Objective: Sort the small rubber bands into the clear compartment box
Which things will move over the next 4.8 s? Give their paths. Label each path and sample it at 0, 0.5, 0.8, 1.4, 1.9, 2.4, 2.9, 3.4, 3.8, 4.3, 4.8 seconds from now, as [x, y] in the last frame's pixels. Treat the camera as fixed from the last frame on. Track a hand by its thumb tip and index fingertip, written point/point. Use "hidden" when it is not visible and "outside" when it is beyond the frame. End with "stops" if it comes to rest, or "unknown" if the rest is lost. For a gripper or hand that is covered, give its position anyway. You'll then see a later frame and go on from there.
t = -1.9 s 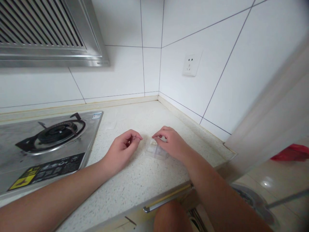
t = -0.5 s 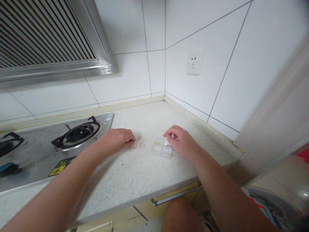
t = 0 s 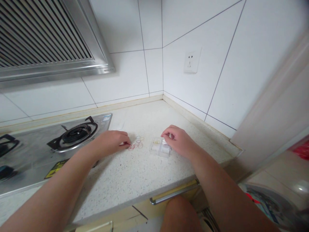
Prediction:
small pink rubber band: hidden hidden [155, 147] [156, 144] [156, 145] [156, 145] [156, 145] [161, 142] [160, 143] [161, 145] [161, 148]
left hand: [130, 145]/[131, 147] [142, 146]/[141, 146] [154, 148]/[153, 151] [156, 144]/[154, 147] [155, 146]/[152, 149] [155, 147]/[154, 148] [153, 147]/[153, 148] [152, 146]/[152, 148] stops
right hand: [165, 136]/[162, 138] [165, 137]/[162, 137] [163, 137]/[160, 137] [157, 144]/[155, 144] [158, 144]/[157, 145] [158, 145]/[160, 145] [158, 144]/[161, 145] [161, 143]/[160, 144] [162, 142]/[160, 144] [163, 144]/[163, 146] [163, 147]/[165, 148]

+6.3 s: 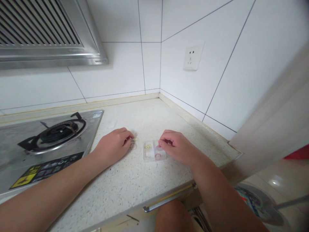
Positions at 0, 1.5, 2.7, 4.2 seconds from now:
small pink rubber band: [133, 140] [142, 144] [147, 148] [146, 149]
small yellow rubber band: [135, 137] [144, 141] [148, 146] [147, 147]
left hand: [130, 139]/[133, 140] [140, 145]/[141, 145] [143, 149]/[146, 149] [144, 152]/[145, 153]
right hand: [160, 142]/[161, 148] [154, 149]/[150, 143] [150, 150]/[151, 148] [150, 151]/[150, 150]

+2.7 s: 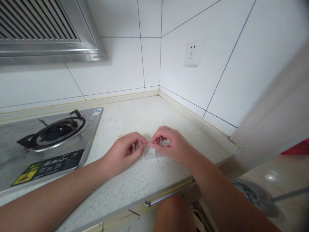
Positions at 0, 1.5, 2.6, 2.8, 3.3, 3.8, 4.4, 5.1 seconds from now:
small pink rubber band: [148, 144] [148, 145] [145, 145] [143, 145] [143, 145] [142, 146] [144, 147] [148, 146]

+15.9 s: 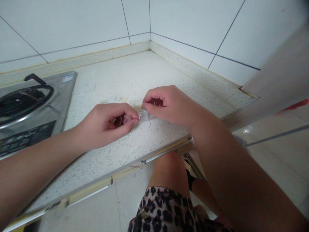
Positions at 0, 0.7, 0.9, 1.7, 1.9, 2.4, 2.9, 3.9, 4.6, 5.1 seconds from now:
small pink rubber band: [140, 117] [140, 117] [140, 116] [140, 117] [141, 118] [141, 118] [141, 119] [141, 121] [142, 122] [143, 131]

